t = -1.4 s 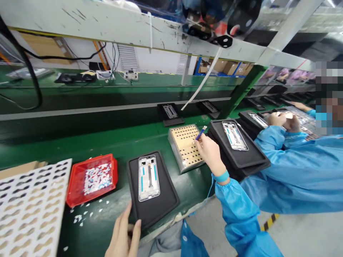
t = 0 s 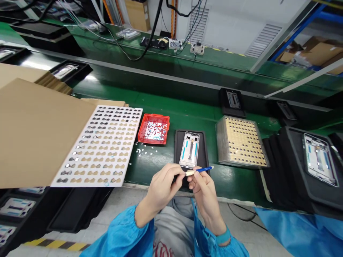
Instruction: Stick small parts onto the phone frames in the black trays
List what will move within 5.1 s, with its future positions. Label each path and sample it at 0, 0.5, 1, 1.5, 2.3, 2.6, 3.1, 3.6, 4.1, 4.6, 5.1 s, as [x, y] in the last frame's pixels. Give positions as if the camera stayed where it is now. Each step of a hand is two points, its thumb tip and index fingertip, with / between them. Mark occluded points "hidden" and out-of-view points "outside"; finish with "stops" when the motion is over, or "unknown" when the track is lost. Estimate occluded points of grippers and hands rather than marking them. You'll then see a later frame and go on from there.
blue pick-up pen: [200, 170] [226, 173] [209, 168] [204, 167] [219, 165] [221, 169] [189, 150] [67, 140] [112, 137] [192, 168] [210, 131]
left hand: [180, 173]/[184, 176] [152, 133]/[159, 129] [185, 169]/[191, 168] [183, 172]/[193, 164] [189, 179]/[192, 165] [187, 178]/[193, 167] [149, 177]/[158, 167] [88, 168]/[90, 157] [83, 169]/[89, 161] [161, 159]/[161, 161] [158, 137]/[156, 139]
right hand: [195, 172]/[191, 170] [210, 168]/[211, 167] [197, 167]/[195, 167] [197, 166]/[192, 165] [204, 163]/[205, 162] [207, 166]/[206, 165] [168, 154]/[168, 152] [68, 148]/[64, 147] [89, 146]/[102, 144] [172, 161]/[177, 163] [197, 130]/[202, 133]

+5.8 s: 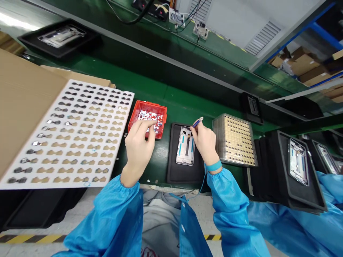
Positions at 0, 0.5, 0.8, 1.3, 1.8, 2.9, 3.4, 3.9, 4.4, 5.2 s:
blue pick-up pen: [197, 124] [208, 153] [212, 175] [193, 176] [193, 115] [230, 167] [210, 168] [214, 173] [208, 171] [206, 164]
black tray with phone frame: [186, 152] [186, 152] [186, 152] [187, 149] [195, 101] [224, 82] stops
left hand: [151, 126]/[158, 124] [148, 129]/[154, 127] [152, 129]/[156, 127] [145, 131]/[158, 128] [149, 136]/[158, 138] [179, 161]/[182, 159] [180, 166]/[186, 165] [180, 165]/[182, 167] [177, 164]/[182, 165] [161, 145]/[165, 149]
right hand: [191, 128]/[192, 125] [193, 155]/[191, 157] [195, 176]/[190, 178] [182, 182]/[180, 181] [181, 117]/[181, 121] [215, 164]/[209, 160] [198, 166]/[192, 162] [200, 169]/[195, 166] [196, 165]/[191, 164] [196, 161]/[190, 159]

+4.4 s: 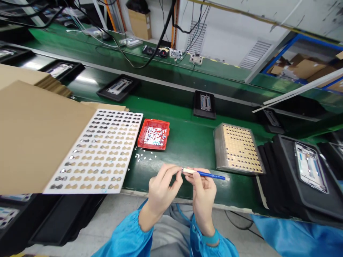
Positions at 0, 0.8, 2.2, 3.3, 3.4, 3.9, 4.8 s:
blue pick-up pen: [206, 175] [204, 169] [213, 162] [206, 188] [206, 188] [198, 188] [194, 179]
black tray with phone frame: [118, 87] [118, 87] [142, 86] [184, 173] stops
left hand: [177, 169]/[182, 170] [162, 153]/[166, 156] [132, 88]/[132, 88] [175, 196]/[186, 185] [177, 195]/[187, 185] [178, 194]/[187, 184] [186, 194]/[193, 183]
right hand: [194, 169]/[191, 170] [194, 165]/[190, 166] [200, 158]/[199, 161] [196, 186]/[191, 185] [196, 186]/[190, 185] [192, 187]/[186, 186] [171, 179]/[165, 178]

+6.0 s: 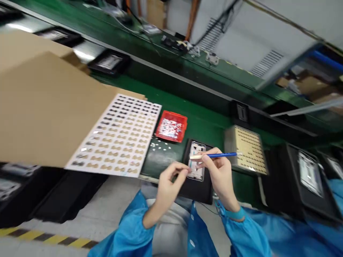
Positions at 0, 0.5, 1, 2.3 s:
blue pick-up pen: [216, 156] [230, 174] [215, 140] [201, 142]
left hand: [188, 169]/[191, 172] [204, 161]/[200, 165] [199, 164]/[196, 166] [201, 166]/[200, 168]
right hand: [200, 153]/[200, 157] [213, 165]/[214, 169] [206, 141]/[207, 143] [200, 148]/[201, 145]

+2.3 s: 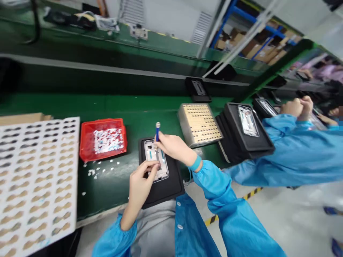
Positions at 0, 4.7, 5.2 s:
blue pick-up pen: [158, 133] [242, 149] [228, 116]
left hand: [161, 162]/[163, 163] [143, 176]/[134, 157] [155, 177]/[155, 165]
right hand: [158, 142]/[160, 137] [222, 145]/[215, 144] [214, 116]/[212, 118]

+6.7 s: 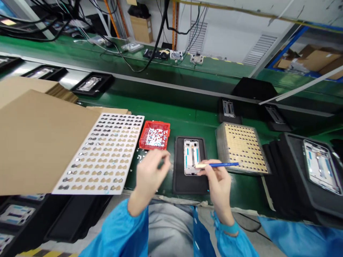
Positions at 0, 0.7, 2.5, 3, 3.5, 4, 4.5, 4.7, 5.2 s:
blue pick-up pen: [220, 165] [209, 163] [180, 154] [46, 166] [116, 147] [205, 174] [206, 132] [201, 130] [200, 130]
left hand: [165, 154]/[169, 157] [184, 174]/[189, 173] unknown
right hand: [205, 162]/[201, 163] [201, 168]/[198, 169] [156, 162]/[153, 161] [53, 175]/[48, 174] [96, 158]/[110, 157] [183, 166]/[187, 167] [195, 135]/[198, 134] [193, 135]/[194, 134] [192, 136]/[194, 135]

